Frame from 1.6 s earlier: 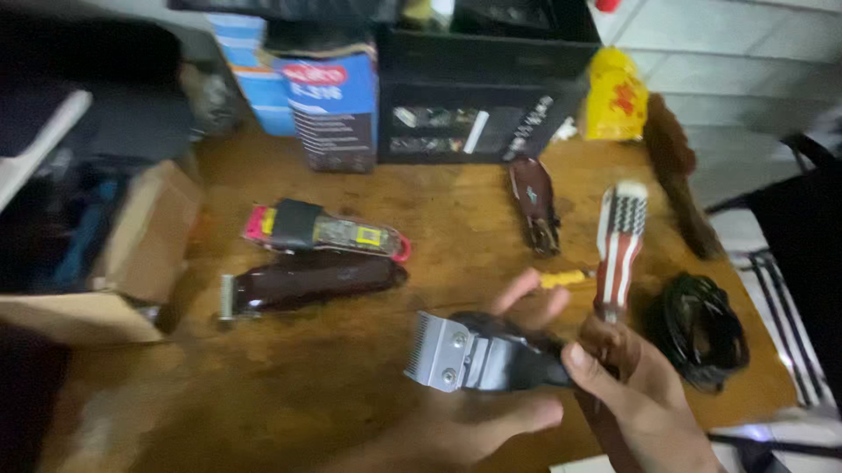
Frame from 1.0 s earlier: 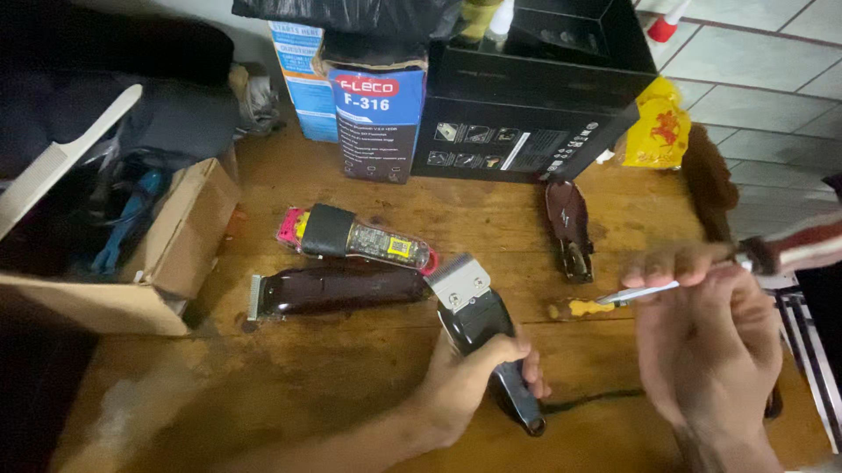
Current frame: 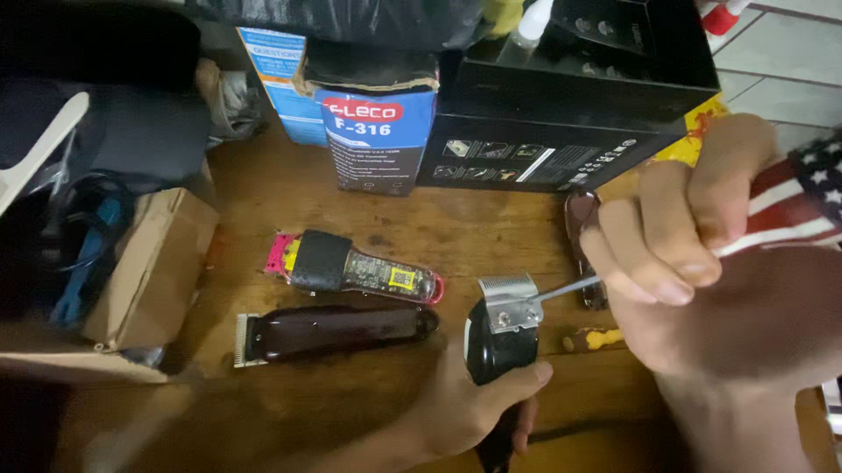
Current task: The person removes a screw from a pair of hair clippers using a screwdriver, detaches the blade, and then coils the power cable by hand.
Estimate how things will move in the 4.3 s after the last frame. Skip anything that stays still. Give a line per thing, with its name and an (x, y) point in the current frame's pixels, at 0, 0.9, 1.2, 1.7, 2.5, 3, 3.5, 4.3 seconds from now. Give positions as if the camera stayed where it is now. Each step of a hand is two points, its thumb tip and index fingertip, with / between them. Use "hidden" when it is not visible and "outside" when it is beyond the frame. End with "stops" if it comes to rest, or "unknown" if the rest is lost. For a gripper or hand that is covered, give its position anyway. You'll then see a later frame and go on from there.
black corded hair clipper: (501, 361) (508, 369) (510, 368) (535, 390) (540, 396) (570, 433) outside outside
screwdriver with American flag handle: (737, 226) (776, 187) (760, 359) outside (752, 471) outside outside outside
silver clipper blade: (510, 302) (515, 311) (522, 309) (563, 367) (568, 376) (602, 409) (609, 461) outside
left hand: (544, 369)/(532, 381) (554, 377)/(539, 375) (543, 367)/(531, 377) (569, 418)/(555, 415) (574, 425)/(548, 412) (604, 466)/(572, 389) outside/(576, 456) outside
right hand: (835, 211)/(740, 263) outside/(682, 202) (790, 321)/(718, 317) outside outside/(750, 456) outside outside outside

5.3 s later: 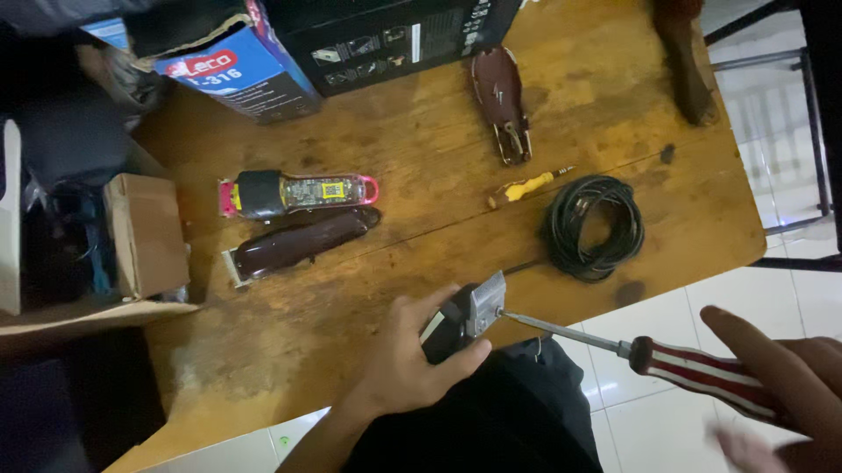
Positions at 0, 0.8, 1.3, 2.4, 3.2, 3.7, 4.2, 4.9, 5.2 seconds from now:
black corded hair clipper: (454, 325) (450, 182) (467, 114) (467, 100) (473, 90) (476, 88) (471, 92) (471, 96) (483, 99)
screwdriver with American flag handle: (664, 361) (666, 107) (659, 44) (642, 49) (648, 38) (649, 49) (657, 49) (645, 56) (655, 52)
silver clipper blade: (487, 302) (482, 125) (495, 61) (495, 53) (502, 48) (506, 45) (500, 50) (501, 56) (515, 64)
left hand: (484, 349)/(477, 314) (480, 153)/(466, 198) (494, 84)/(481, 134) (494, 74)/(484, 129) (499, 68)/(482, 138) (504, 69)/(486, 134) (497, 70)/(489, 126) (502, 81)/(478, 146) (514, 86)/(485, 146)
right hand: (694, 414)/(720, 323) (757, 75)/(781, 55) (730, 13)/outside (710, 12)/(709, 2) (702, 16)/(710, 1) (725, 12)/(702, 15) (721, 28)/(722, 10) (711, 30)/(710, 16) outside/(707, 16)

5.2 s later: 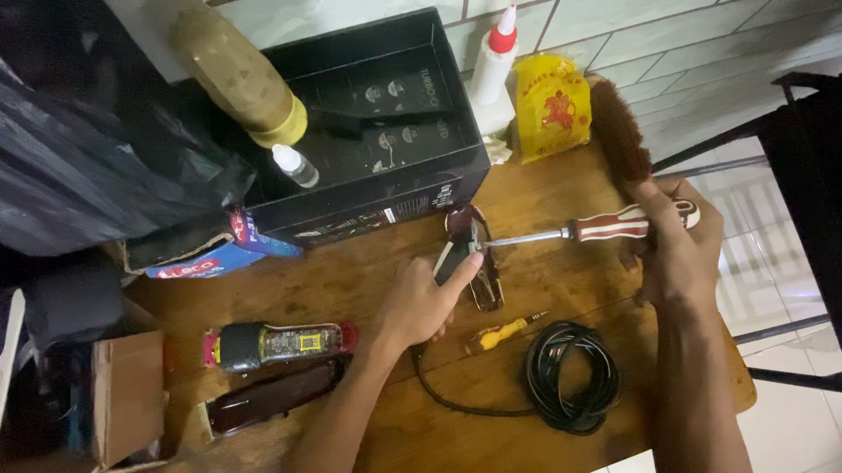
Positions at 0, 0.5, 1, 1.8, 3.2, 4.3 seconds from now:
black corded hair clipper: (450, 265) (455, 265) (448, 261) (442, 261) (449, 277) (462, 381)
screwdriver with American flag handle: (599, 227) (608, 227) (592, 228) (593, 220) (614, 249) (701, 438)
silver clipper blade: (476, 238) (483, 240) (473, 232) (469, 232) (473, 252) (515, 368)
left hand: (474, 259)/(455, 304) (479, 261)/(451, 318) (471, 254)/(448, 312) (467, 253)/(447, 310) (472, 272)/(449, 321) (493, 426)/(453, 369)
right hand: (647, 192)/(638, 202) (652, 226)/(666, 197) (665, 194)/(643, 207) (642, 195)/(656, 185) (692, 240)/(697, 214) (723, 462)/(731, 416)

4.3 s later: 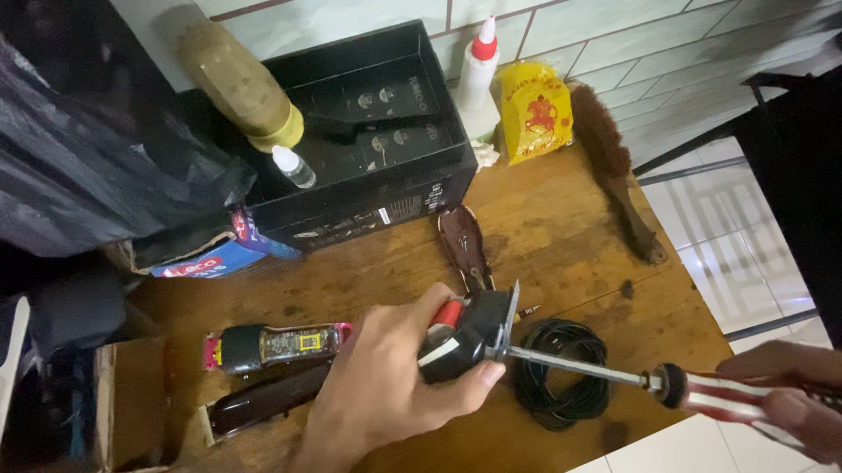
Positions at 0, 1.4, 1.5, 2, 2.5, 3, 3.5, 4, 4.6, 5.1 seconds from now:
black corded hair clipper: (460, 339) (447, 291) (444, 288) (441, 268) (436, 258) (429, 254) stops
screwdriver with American flag handle: (691, 390) (637, 327) (624, 302) (584, 229) (571, 212) (559, 213) (569, 213) (564, 224) (551, 218) (556, 209)
silver clipper blade: (508, 322) (484, 270) (479, 265) (467, 247) (458, 232) (451, 228) stops
left hand: (492, 374)/(451, 332) (472, 298)/(460, 299) (471, 284)/(449, 282) (463, 259)/(451, 294) (456, 242)/(447, 274) (448, 241)/(447, 282) (453, 242)/(448, 286) (448, 241)/(442, 280) (444, 237)/(441, 279) (447, 243)/(443, 276)
right hand: (713, 409)/(716, 366) (680, 339)/(685, 280) (659, 317)/(660, 283) (619, 198)/(634, 176) (627, 191)/(613, 181) (614, 192)/(603, 174) (642, 195)/(629, 174) (647, 201)/(625, 188) (609, 189)/(601, 185) (604, 203)/(597, 182)

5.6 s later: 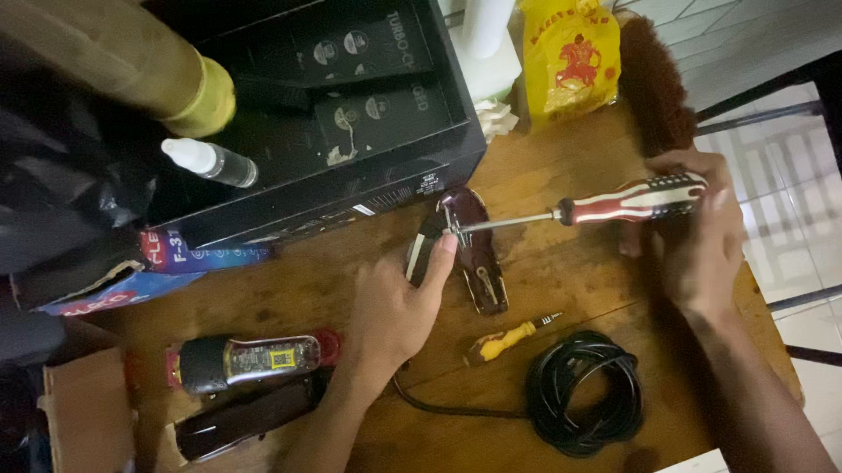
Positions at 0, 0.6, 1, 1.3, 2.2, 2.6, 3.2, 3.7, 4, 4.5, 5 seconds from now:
screwdriver with American flag handle: (595, 208) (597, 219) (600, 216) (608, 212) (600, 215) (600, 217) (597, 218) (603, 215) (602, 217) (596, 218) (586, 223)
left hand: (448, 244)/(439, 293) (453, 235)/(442, 271) (454, 238)/(442, 277) (454, 234)/(442, 276) (458, 234)/(448, 273) (456, 235)/(442, 278) (450, 240)/(442, 282) (452, 235)/(445, 273) (454, 239)/(448, 286) (451, 234)/(438, 278) (445, 234)/(437, 291)
right hand: (667, 191)/(662, 160) (675, 201)/(674, 172) (676, 196)/(668, 162) (680, 211)/(680, 175) (676, 196)/(672, 178) (669, 210)/(672, 178) (664, 208)/(673, 188) (672, 211)/(679, 189) (672, 204)/(678, 187) (675, 204)/(673, 155) (633, 221)/(636, 170)

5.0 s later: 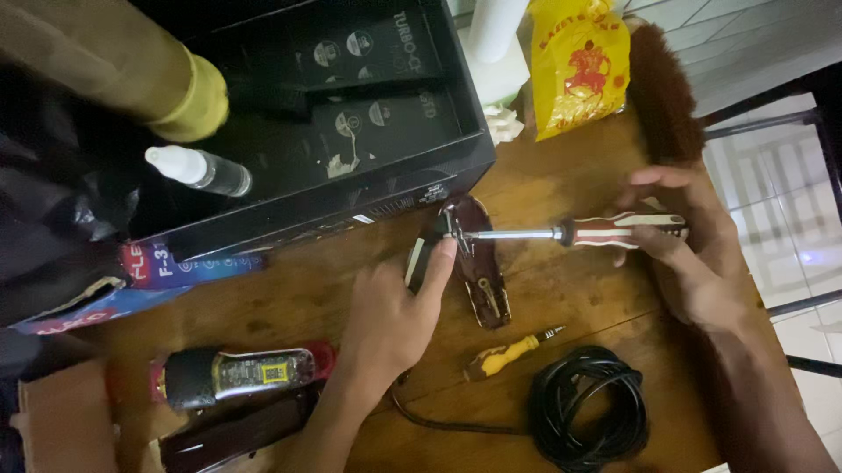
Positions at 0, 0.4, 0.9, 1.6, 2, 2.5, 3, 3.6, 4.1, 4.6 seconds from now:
black corded hair clipper: (424, 258) (424, 257) (426, 257) (426, 257) (427, 258) (427, 258) (427, 260) (407, 304) (383, 378) (361, 398)
screwdriver with American flag handle: (589, 233) (595, 230) (596, 225) (601, 219) (595, 224) (594, 229) (603, 210) (603, 245) (556, 237) (547, 232)
silver clipper blade: (458, 230) (458, 230) (460, 231) (461, 230) (460, 229) (462, 233) (468, 248) stops
left hand: (446, 246)/(438, 304) (450, 242)/(433, 300) (450, 244)/(441, 293) (454, 244)/(438, 296) (451, 245)/(441, 305) (454, 245)/(444, 292) (451, 244)/(443, 303) (422, 256)/(433, 300) (375, 338)/(400, 377) (353, 362)/(387, 383)
right hand: (638, 231)/(640, 179) (641, 238)/(659, 190) (678, 213)/(657, 202) (674, 221)/(671, 193) (666, 228)/(665, 201) (669, 228)/(666, 205) (679, 214)/(674, 191) (635, 268)/(665, 256) (565, 272)/(589, 249) (532, 182)/(564, 164)

